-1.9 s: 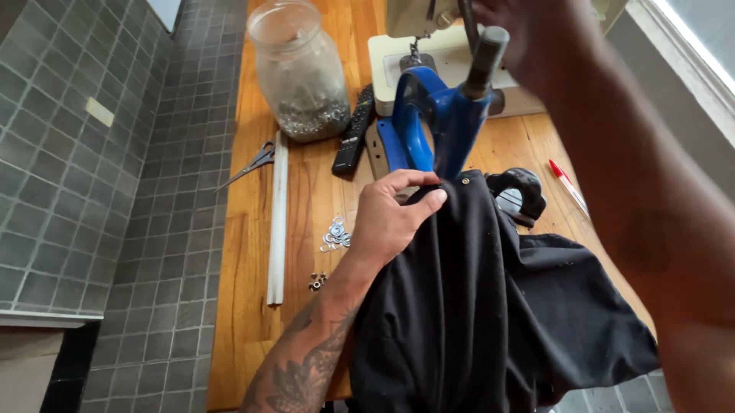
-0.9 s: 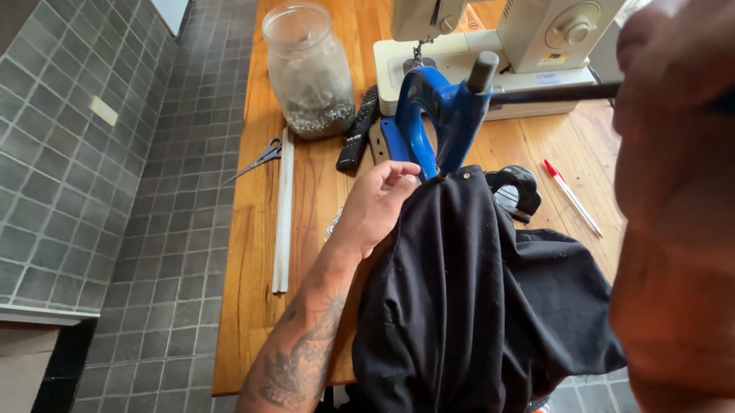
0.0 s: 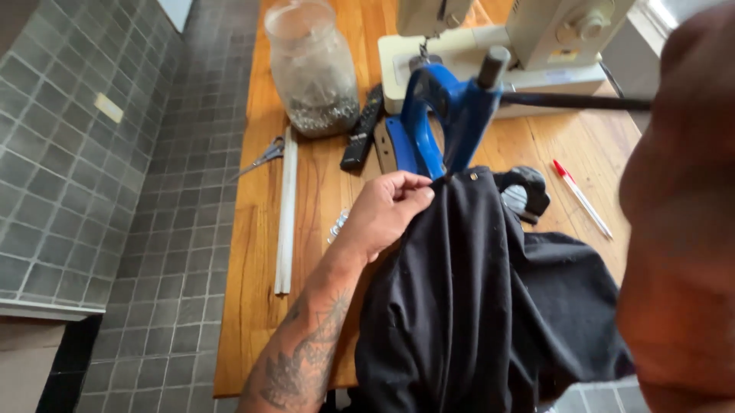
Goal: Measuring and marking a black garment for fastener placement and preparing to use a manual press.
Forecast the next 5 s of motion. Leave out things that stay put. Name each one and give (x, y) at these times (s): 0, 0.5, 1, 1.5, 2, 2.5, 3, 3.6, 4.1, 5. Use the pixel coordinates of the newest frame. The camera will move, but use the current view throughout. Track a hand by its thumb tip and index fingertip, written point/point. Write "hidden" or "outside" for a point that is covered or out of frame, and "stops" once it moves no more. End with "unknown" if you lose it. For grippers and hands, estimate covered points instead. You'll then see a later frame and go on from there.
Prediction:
black garment: (477, 298) (477, 295) (483, 314) (508, 324) (505, 328) (482, 337) (490, 328) (494, 323) (495, 324) (500, 316)
metal lever of the blue press: (574, 102) (505, 14) (503, 41) (501, 67) stops
small metal eyelet: hidden hidden hidden hidden hidden (335, 268) (384, 231) (452, 179) stops
left hand: (433, 189)/(437, 187) (433, 194)/(436, 190) (418, 255)/(456, 217) (448, 278)/(434, 279) (451, 278)/(432, 281) (334, 270)/(331, 263) (345, 259)/(343, 259) (451, 180)/(449, 174) (450, 182)/(446, 171) (454, 250)/(446, 254)
right hand: (549, 92)/(567, 70) (522, 36)/(506, 9) (491, 243)/(479, 199) (516, 257)/(499, 227) (500, 260)/(494, 253) (488, 272)/(482, 268) (484, 267)/(482, 264) (485, 261)/(479, 258) (485, 261)/(479, 257) (506, 223)/(504, 235)

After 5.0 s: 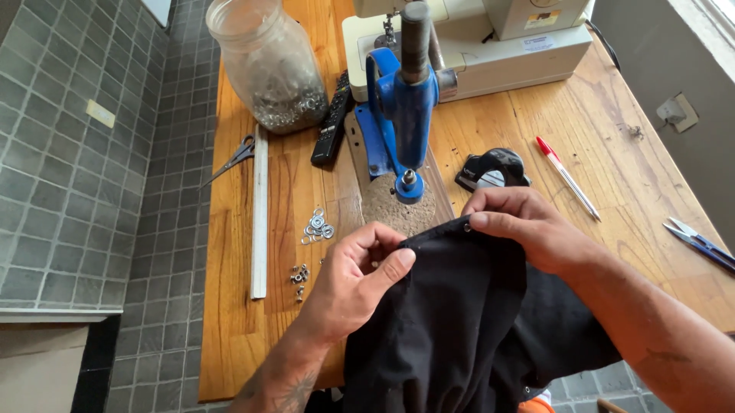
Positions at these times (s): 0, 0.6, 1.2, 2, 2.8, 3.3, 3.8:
black garment: (465, 321) (463, 303) (455, 299) (457, 296) (457, 292) (461, 295) (460, 299)
metal lever of the blue press: (436, 48) (436, 48) (436, 48) (436, 48) (436, 48) (481, 37) (518, 27)
left hand: (413, 254)/(407, 258) (413, 195)/(411, 197) (403, 173)/(404, 178) (402, 172)/(400, 181) (415, 185)/(410, 170) (413, 184)/(410, 169) (411, 183)/(406, 159)
right hand: (471, 219)/(471, 231) (442, 181)/(445, 184) (414, 167)/(415, 177) (413, 169)/(406, 172) (436, 135)/(438, 140) unknown

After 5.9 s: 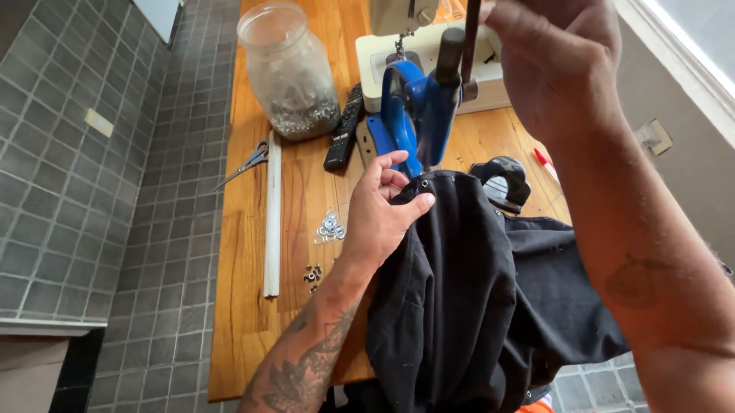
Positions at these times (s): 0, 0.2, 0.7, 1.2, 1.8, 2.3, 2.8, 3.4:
black garment: (477, 296) (477, 301) (478, 319) (501, 343) (490, 334) (466, 353) (480, 344) (473, 342)
metal lever of the blue press: hidden (460, 34) (455, 62) (455, 62) (455, 62) hidden hidden hidden
left hand: (430, 197)/(406, 156) (432, 206)/(414, 164) (422, 271)/(429, 231) (436, 351)/(434, 328) (364, 332)/(368, 346) (346, 351)/(346, 365) (319, 341)/(317, 355) (314, 350)/(311, 356)

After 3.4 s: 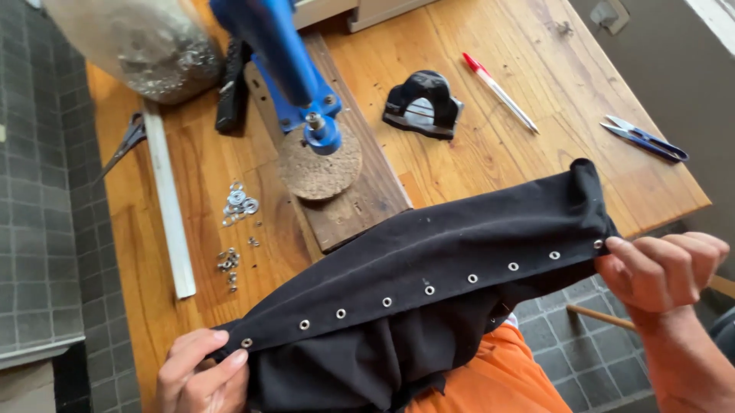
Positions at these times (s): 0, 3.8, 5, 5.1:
black garment: (419, 296) (482, 303) (547, 342) (550, 350)
left hand: (242, 347)/(239, 354) (383, 263)/(381, 272) outside outside
right hand: (604, 249)/(612, 243) (615, 149)/(615, 121) (528, 345)/(532, 324) (544, 356)/(535, 337)

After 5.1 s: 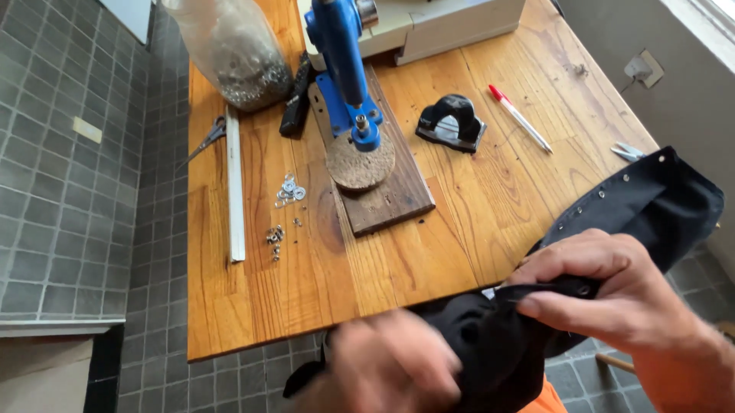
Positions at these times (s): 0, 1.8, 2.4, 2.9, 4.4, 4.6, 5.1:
black garment: (528, 304) (453, 349) (423, 330) (410, 320) (442, 287) (456, 283) (456, 286)
left hand: (424, 352)/(442, 368) (260, 386)/(273, 387) (279, 322)/(284, 316) (292, 339)/(281, 329) (433, 276)/(429, 244) (460, 292)/(451, 244) (458, 312)/(446, 246)

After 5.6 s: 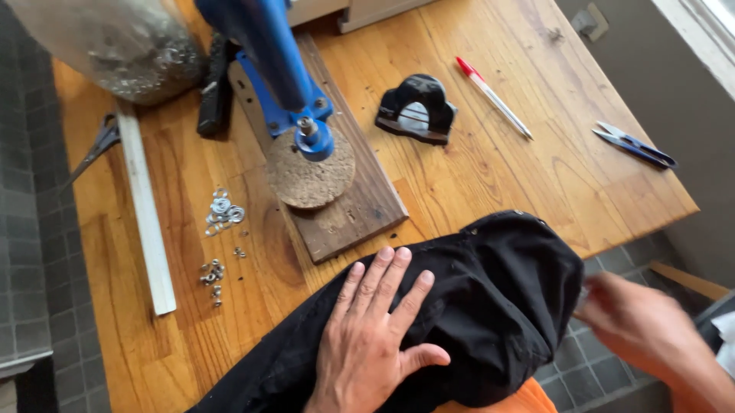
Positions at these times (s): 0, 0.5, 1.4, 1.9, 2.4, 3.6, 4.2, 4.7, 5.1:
black garment: (448, 321) (452, 317) (446, 324) (410, 338) (402, 351) (367, 349) (391, 336) (388, 329) (394, 320)
white ruler: (145, 209) (145, 209) (145, 209) (145, 209) (145, 209) (114, 208) (384, 299) (367, 285) (380, 276)
left hand: (451, 362)/(429, 274) (448, 365)/(426, 273) (404, 357)/(380, 307) unknown
right hand: (581, 307)/(569, 299) (659, 293)/(650, 279) (518, 270)/(509, 253) (480, 286)/(464, 255) (484, 286)/(469, 255) (488, 285)/(466, 258) (492, 267)/(489, 229) (482, 273)/(481, 246) (478, 260)/(481, 245)

